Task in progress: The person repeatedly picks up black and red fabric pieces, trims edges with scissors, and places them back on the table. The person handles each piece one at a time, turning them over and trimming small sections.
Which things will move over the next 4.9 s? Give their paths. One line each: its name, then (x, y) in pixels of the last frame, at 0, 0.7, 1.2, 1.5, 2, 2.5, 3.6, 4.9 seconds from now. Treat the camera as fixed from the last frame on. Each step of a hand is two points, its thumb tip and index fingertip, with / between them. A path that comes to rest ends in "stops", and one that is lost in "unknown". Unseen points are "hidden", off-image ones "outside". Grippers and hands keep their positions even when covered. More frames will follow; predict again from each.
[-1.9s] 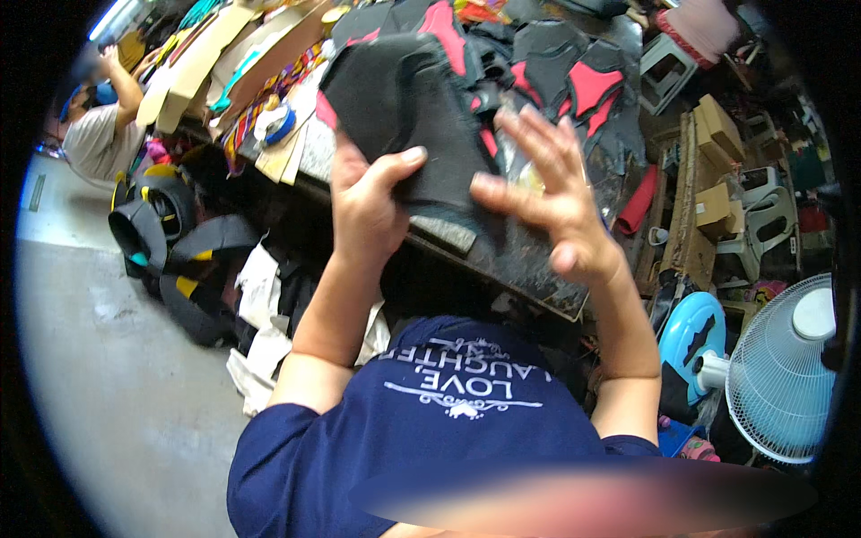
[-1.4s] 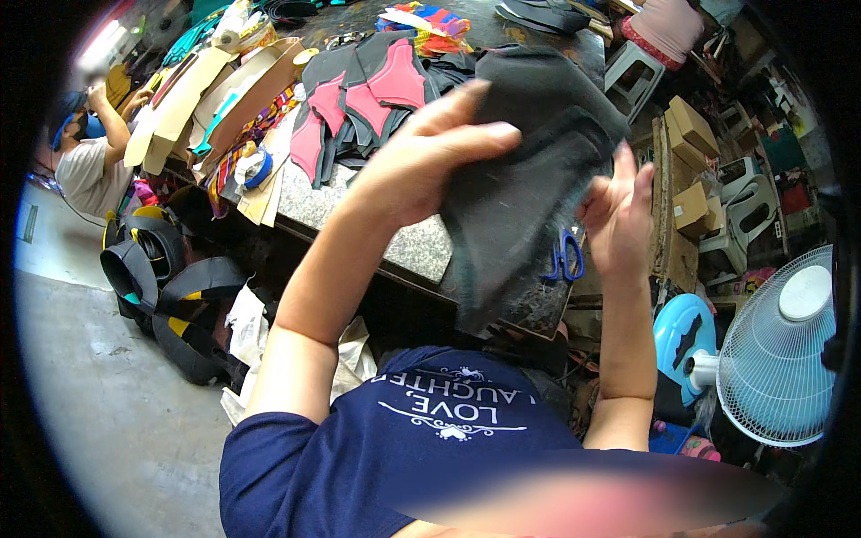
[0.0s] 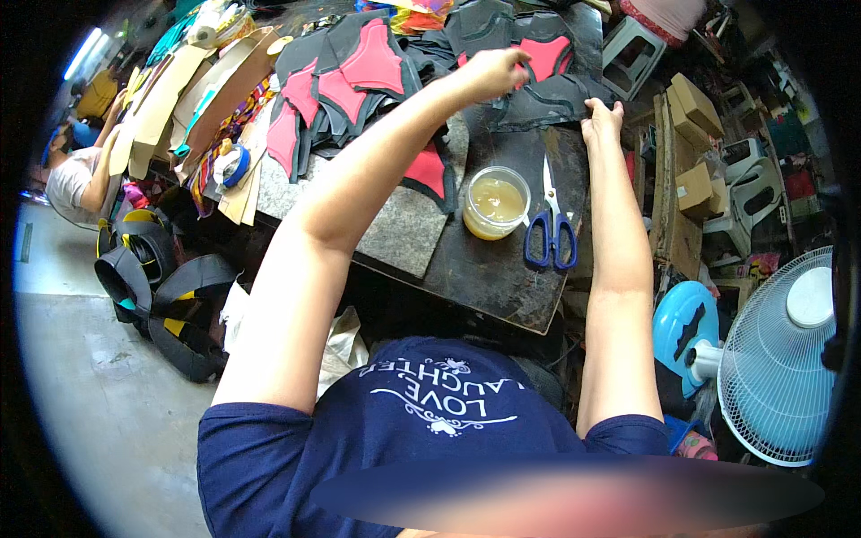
gray and black fabric piece: (554, 102) (487, 129) stops
red and black fabric piece: (373, 61) (373, 61) (373, 53) (367, 50) (383, 158) (374, 251) (367, 218) (370, 224)
left hand: (526, 74)/(528, 58) (429, 85)/(420, 56) (402, 77)/(369, 42) (367, 68)/(335, 36) (401, 198)/(381, 152) (388, 239)/(388, 204) (411, 247)/(396, 203) (379, 203)/(386, 192)
right hand: (583, 97)/(617, 96) (583, 117)/(599, 85) (493, 204)/(504, 186) (519, 224)/(528, 182) (481, 163)/(500, 92) (423, 198)/(432, 108) (472, 196)/(432, 152) (428, 260)/(424, 186)

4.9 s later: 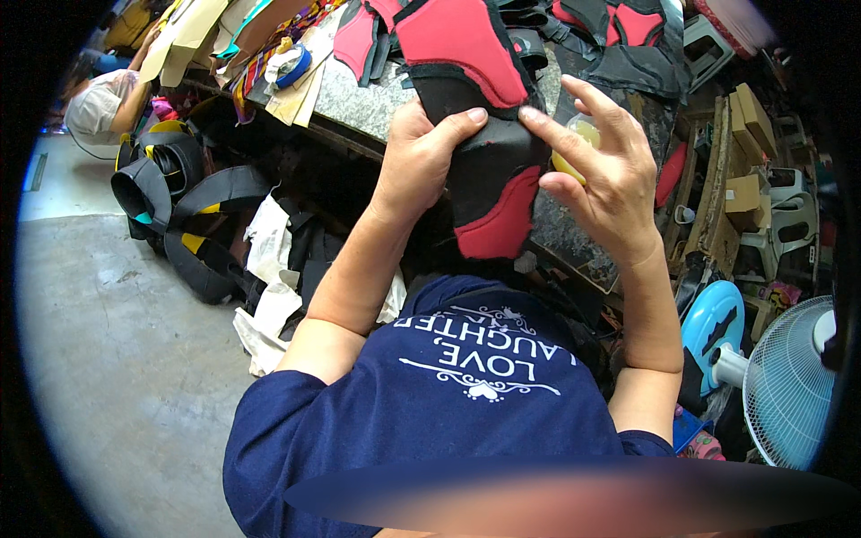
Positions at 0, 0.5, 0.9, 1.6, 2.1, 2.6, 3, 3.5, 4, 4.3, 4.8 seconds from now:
red and black fabric piece: (482, 128) (486, 134) (502, 119) (505, 134) (495, 149) (490, 140) (484, 143) (489, 110) (424, 63) (412, 50) (423, 49)
left hand: (483, 113)/(491, 104) (471, 111)/(472, 96) (490, 99)/(497, 78) (506, 86)/(513, 34) (517, 68)/(528, 30) (503, 51)/(513, 17) (511, 59)/(524, 33) (408, 11)/(472, 19) (373, 53)/(409, 38) (446, 64)/(449, 49) (490, 72)/(492, 52)
right hand: (537, 183)/(540, 105) (614, 173)/(584, 132) (616, 156)/(620, 145) (564, 85)/(588, 7) (604, 88)/(548, 21) (604, 154)/(538, 59) (599, 89)/(540, 23) (542, 124)/(571, 28) (600, 113)/(601, 107) (624, 152)/(632, 139) (550, 188)/(565, 86)

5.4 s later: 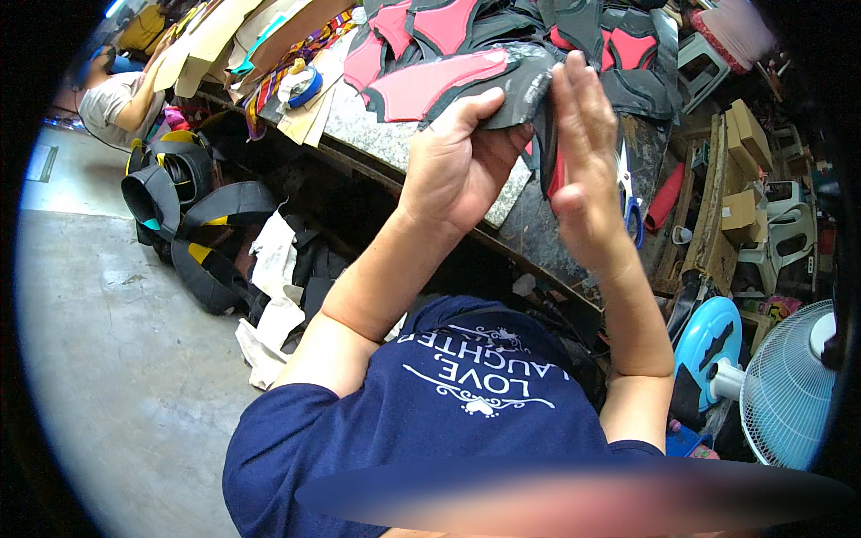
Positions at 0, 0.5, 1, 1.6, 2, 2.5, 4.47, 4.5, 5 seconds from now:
red and black fabric piece: (478, 83) (463, 85) (472, 77) (458, 91) (521, 135) (521, 125) (507, 83) (506, 83) (497, 78)
left hand: (477, 86)/(504, 70) (484, 98)/(511, 86) (465, 78)/(488, 64) (470, 102)/(495, 88) (455, 86)/(498, 74) (496, 128)/(502, 114) (513, 118)/(529, 97) (511, 117)/(528, 96) (508, 100)/(528, 90)
right hand: (568, 210)/(542, 78) (534, 192)/(538, 95) (525, 233)/(523, 115) (536, 186)/(536, 96) (557, 138)/(574, 67) (614, 141)/(607, 130) (654, 233)/(586, 109) (637, 229)/(582, 104) (605, 279)/(546, 145)

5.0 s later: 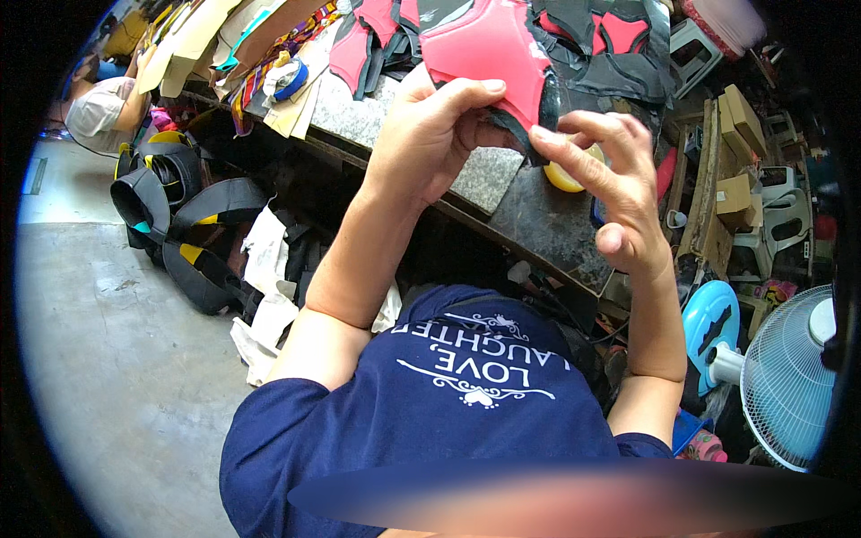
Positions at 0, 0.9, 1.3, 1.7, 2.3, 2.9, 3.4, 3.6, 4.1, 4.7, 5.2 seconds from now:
gray and black fabric piece: (627, 77) (627, 77) (627, 77) (627, 77) (627, 77) (627, 77) (633, 71) (659, 51) (659, 84) (531, 136) (493, 118)
red and black fabric piece: (487, 61) (529, 56) (607, 60) (660, 37) (609, 28) (607, 39) (589, 31) (586, 33) (586, 51) stops
left hand: (499, 83)/(519, 72) (502, 123)/(510, 84) (541, 111)/(545, 67) (620, 65)/(598, 28) (572, 86)/(560, 32) (584, 50)/(579, 21) (564, 58)/(561, 39) (568, 63)/(563, 49) (580, 129)/(585, 92) (480, 119)/(539, 117) (489, 118)/(509, 115)
right hand: (605, 264)/(540, 128) (578, 146)/(560, 60) (677, 38)/(677, 11) (708, 33)/(749, 28) (621, 38)/(657, 9) (633, 51)/(666, 42) (652, 82)/(690, 84) (681, 56)/(721, 49) (728, 111)/(750, 71) (621, 147)/(628, 73) (617, 157)/(616, 138)

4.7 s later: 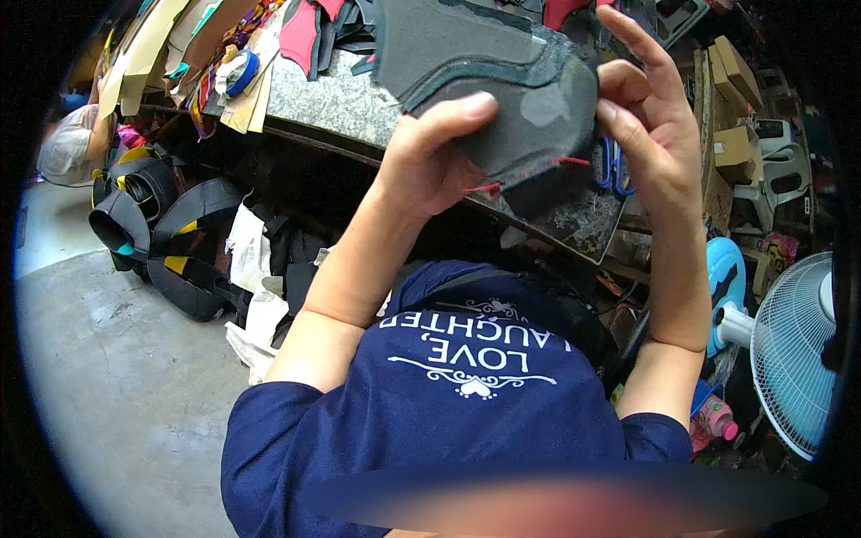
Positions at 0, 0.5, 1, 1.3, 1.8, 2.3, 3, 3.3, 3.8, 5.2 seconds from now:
gray and black fabric piece: (504, 94) (457, 79) (450, 82) (445, 78) (453, 62) (430, 59) (481, 37) outside outside (543, 1)
red, gray and black fabric piece: outside outside outside outside outside outside outside outside outside (472, 93)
left hand: (435, 82)/(511, 71) (450, 80)/(476, 74) (474, 78)/(500, 70) (469, 72)/(499, 59) (449, 66)/(476, 48) (457, 71)/(486, 54) (412, 44)/(459, 37) outside outside (456, 90)/(432, 53)
right hand: (613, 101)/(614, 15) (610, 113)/(606, 90) (581, 215)/(577, 89) (570, 262)/(538, 125) (500, 217)/(512, 80) (504, 221)/(507, 94) (563, 124)/(568, 23) (639, 26)/outside (597, 34)/(623, 1) (602, 94)/(591, 42)

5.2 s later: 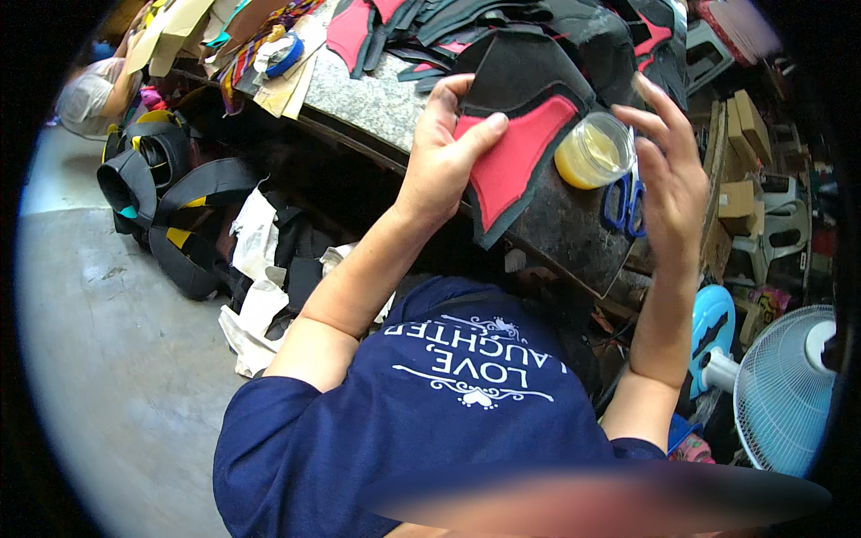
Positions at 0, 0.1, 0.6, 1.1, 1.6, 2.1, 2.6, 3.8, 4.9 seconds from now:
red, gray and black fabric piece: (518, 121) (525, 143) (519, 147) (494, 126) (482, 112) (502, 118) (489, 109) (497, 122) (485, 125)
left hand: (504, 115)/(484, 75) (519, 146)/(503, 103) (526, 160)/(524, 115) (484, 115)/(497, 102) (497, 116)/(512, 104) (490, 111)/(512, 100) (482, 109)/(499, 97) (494, 126)/(503, 107) (431, 92)/(464, 86)
right hand: (639, 145)/(634, 94) (595, 138)/(606, 84) (595, 144)/(620, 84) (574, 158)/(593, 86) (519, 222)/(539, 141) (506, 269)/(532, 136) (525, 267)/(509, 161) (594, 203)/(548, 110) (542, 233)/(559, 122)

